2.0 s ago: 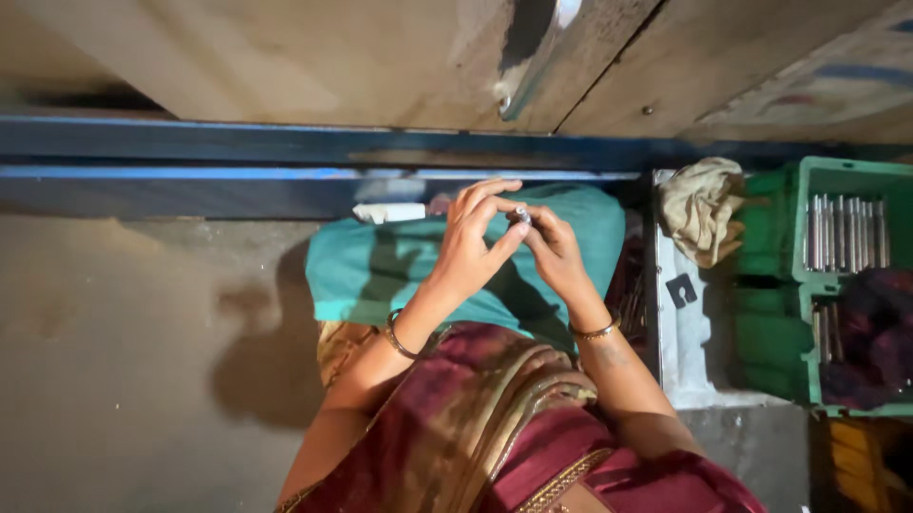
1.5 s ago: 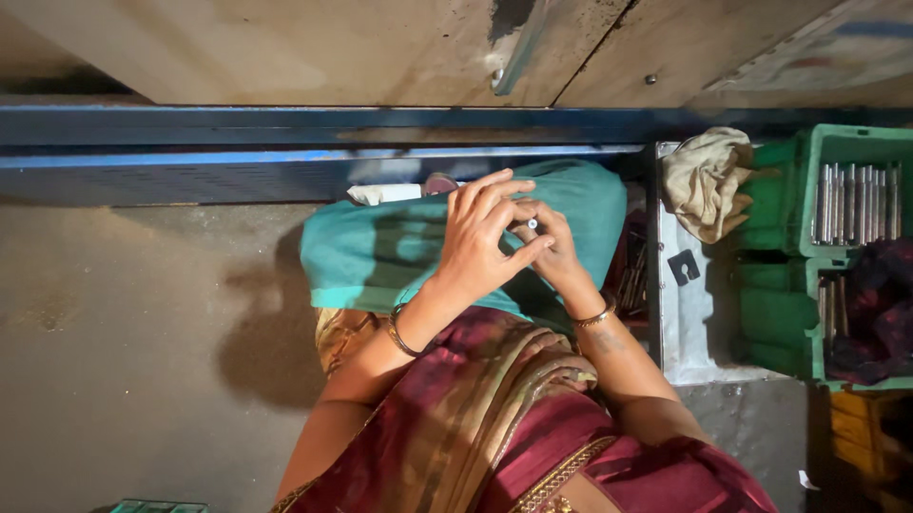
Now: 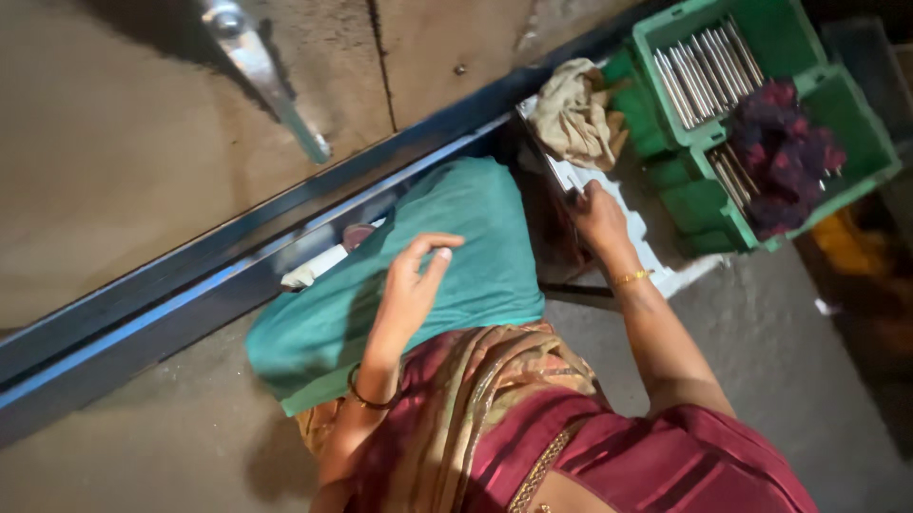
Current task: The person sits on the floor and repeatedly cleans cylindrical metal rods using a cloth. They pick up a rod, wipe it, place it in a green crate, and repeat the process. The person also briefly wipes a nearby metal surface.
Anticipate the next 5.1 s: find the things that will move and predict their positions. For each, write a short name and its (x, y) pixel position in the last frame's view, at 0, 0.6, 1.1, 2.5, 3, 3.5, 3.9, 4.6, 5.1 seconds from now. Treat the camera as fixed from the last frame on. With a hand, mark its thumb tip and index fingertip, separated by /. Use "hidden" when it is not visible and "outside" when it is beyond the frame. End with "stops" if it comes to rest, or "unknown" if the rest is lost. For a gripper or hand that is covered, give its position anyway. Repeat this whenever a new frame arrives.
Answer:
steel rod: hidden (377, 274) (373, 301) (384, 289) (466, 222) (627, 191) (666, 132) hidden hidden
small black notched gauge plate: (575, 200) (358, 281) (365, 294) (385, 275) (456, 253) (600, 208) (611, 217) stops
left hand: (445, 253)/(454, 245) (348, 246)/(370, 256) (350, 252)/(369, 274) (353, 245)/(371, 264) (442, 220)/(450, 226) (551, 218)/(556, 205) (546, 190)/(553, 182) (542, 198)/(550, 193) (538, 201)/(547, 196)
right hand: (566, 205)/(584, 195) (373, 290)/(372, 271) (376, 307)/(376, 297) (387, 291)/(389, 294) (457, 246)/(465, 230) (615, 205)/(626, 196) (668, 149)/(666, 144) (707, 78)/(708, 82) (739, 64)/(810, 11)

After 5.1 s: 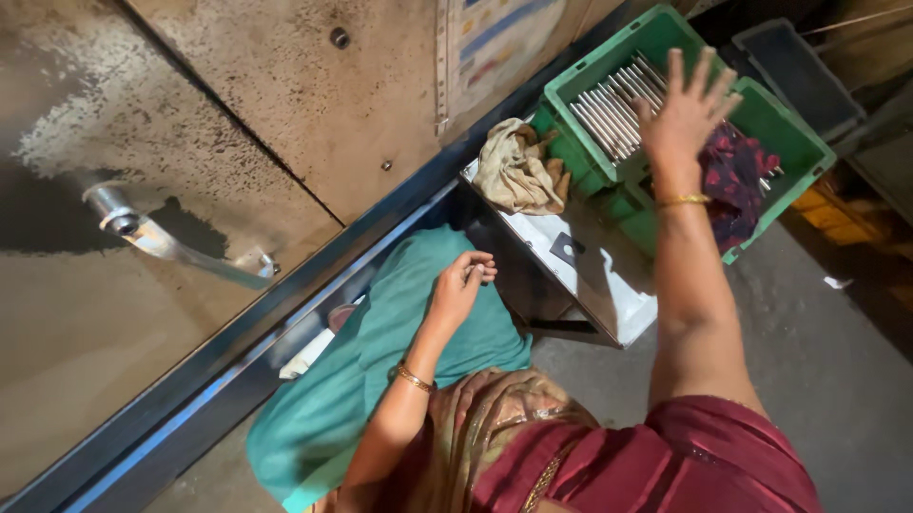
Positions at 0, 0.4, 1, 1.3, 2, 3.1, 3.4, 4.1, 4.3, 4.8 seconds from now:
navy and red patterned cloth: (735, 180) (722, 152) (385, 303) (355, 290) (325, 324) (499, 318) (467, 300) (451, 270) (439, 304) (435, 322)
steel rod: hidden hidden hidden hidden hidden hidden hidden (507, 256) (424, 305) (405, 324)
left hand: (481, 265)/(489, 257) (478, 277)/(485, 267) (341, 352)/(363, 302) (343, 347)/(358, 309) (240, 385)/(274, 324) (457, 288)/(465, 271) (421, 280)/(426, 258) (380, 284)/(380, 260) (402, 319)/(402, 293) (414, 355)/(407, 345)
right hand: (632, 99)/(678, 43) (692, 164)/(708, 161) (392, 416)/(343, 352) (309, 429)/(281, 356) (375, 362)/(353, 316) (677, 161)/(686, 150) (682, 180)/(687, 164) (518, 254)/(511, 240) (418, 318)/(413, 306) (398, 337)/(392, 327)

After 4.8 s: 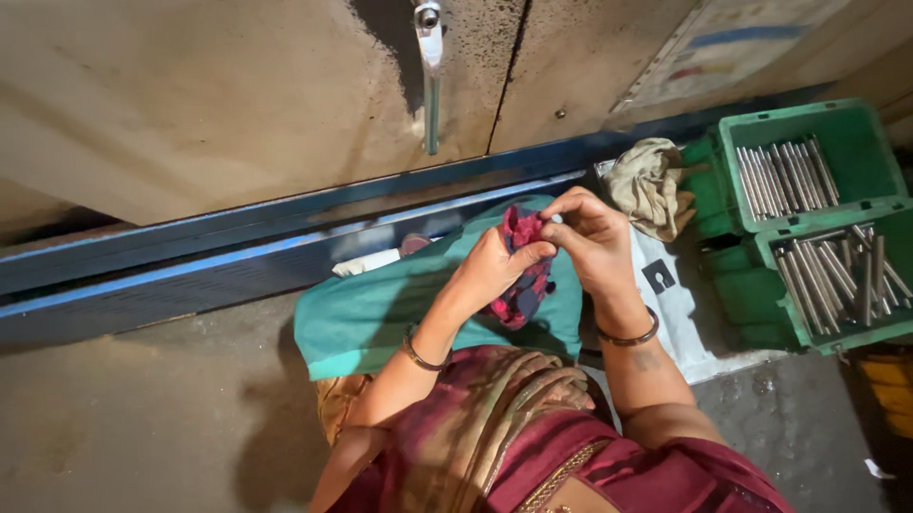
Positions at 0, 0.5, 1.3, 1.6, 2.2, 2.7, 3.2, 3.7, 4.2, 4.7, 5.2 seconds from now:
navy and red patterned cloth: (524, 268) (502, 237) (477, 255) (481, 254) (501, 270) (502, 271) (471, 243) (475, 252) (573, 232) (850, 261) (827, 285)
steel rod: (555, 221) (524, 183) (454, 217) (461, 210) (542, 205) (549, 209) (510, 195) (506, 236) (577, 269) (899, 258) (887, 308)
left hand: (550, 249)/(536, 245) (465, 200)/(488, 203) (468, 203)/(483, 222) (481, 207)/(483, 225) (530, 252)/(515, 253) (525, 254)/(518, 252) (488, 216)/(489, 203) (492, 220)/(486, 213) (527, 233)/(535, 192) (530, 233)/(543, 234) (523, 236)/(534, 236)
right hand: (544, 227)/(547, 215) (578, 202)/(588, 208) (494, 269)/(511, 261) (499, 259)/(516, 244) (544, 191)/(540, 187) (577, 180)/(566, 177) (542, 207)/(530, 189) (503, 249)/(503, 228) (566, 234)/(585, 207) (851, 261)/(911, 251) (863, 250)/outside

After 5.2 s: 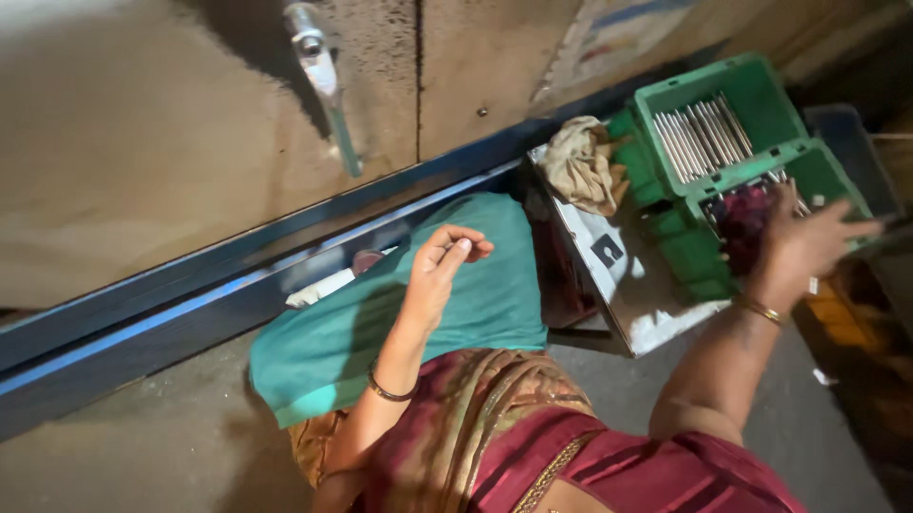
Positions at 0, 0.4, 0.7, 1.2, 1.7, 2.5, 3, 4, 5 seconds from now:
steel rod: (809, 245) (615, 178) (472, 199) (447, 213) (433, 235) (449, 207) outside outside outside
left hand: (465, 242)/(477, 240) (484, 262)/(487, 234) (462, 266)/(466, 240) (435, 253)/(451, 237) (427, 251)/(430, 224) (371, 225)/(388, 211) outside outside outside
right hand: (780, 196)/(848, 198) (626, 166)/(645, 121) (484, 169)/(485, 127) (458, 186)/(443, 168) (425, 210)/(395, 222) (447, 193)/(410, 213) outside outside outside

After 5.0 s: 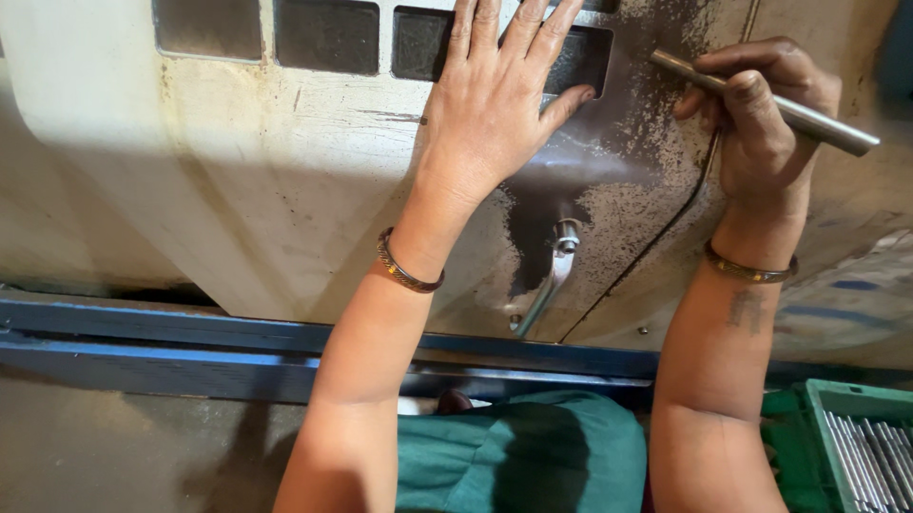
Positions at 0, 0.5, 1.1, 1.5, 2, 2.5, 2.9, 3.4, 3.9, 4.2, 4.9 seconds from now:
steel rod: (765, 103) (767, 101) (767, 102) (767, 101) (768, 101) (768, 101) (768, 101) (713, 124) (729, 115) stops
left hand: (588, 88)/outside (590, 88)/outside (589, 88)/outside (588, 87)/outside (589, 88)/outside (589, 87)/outside (590, 86)/outside (609, 101)/outside (620, 117)/outside stops
right hand: (742, 77)/(708, 73) (743, 74)/(710, 71) (743, 77)/(708, 74) (742, 73)/(711, 72) (740, 75)/(709, 74) (743, 77)/(710, 74) (742, 76)/(711, 75) (671, 142)/(671, 83) (691, 118)/(685, 78) (693, 115)/(685, 76) (693, 111)/(684, 74)

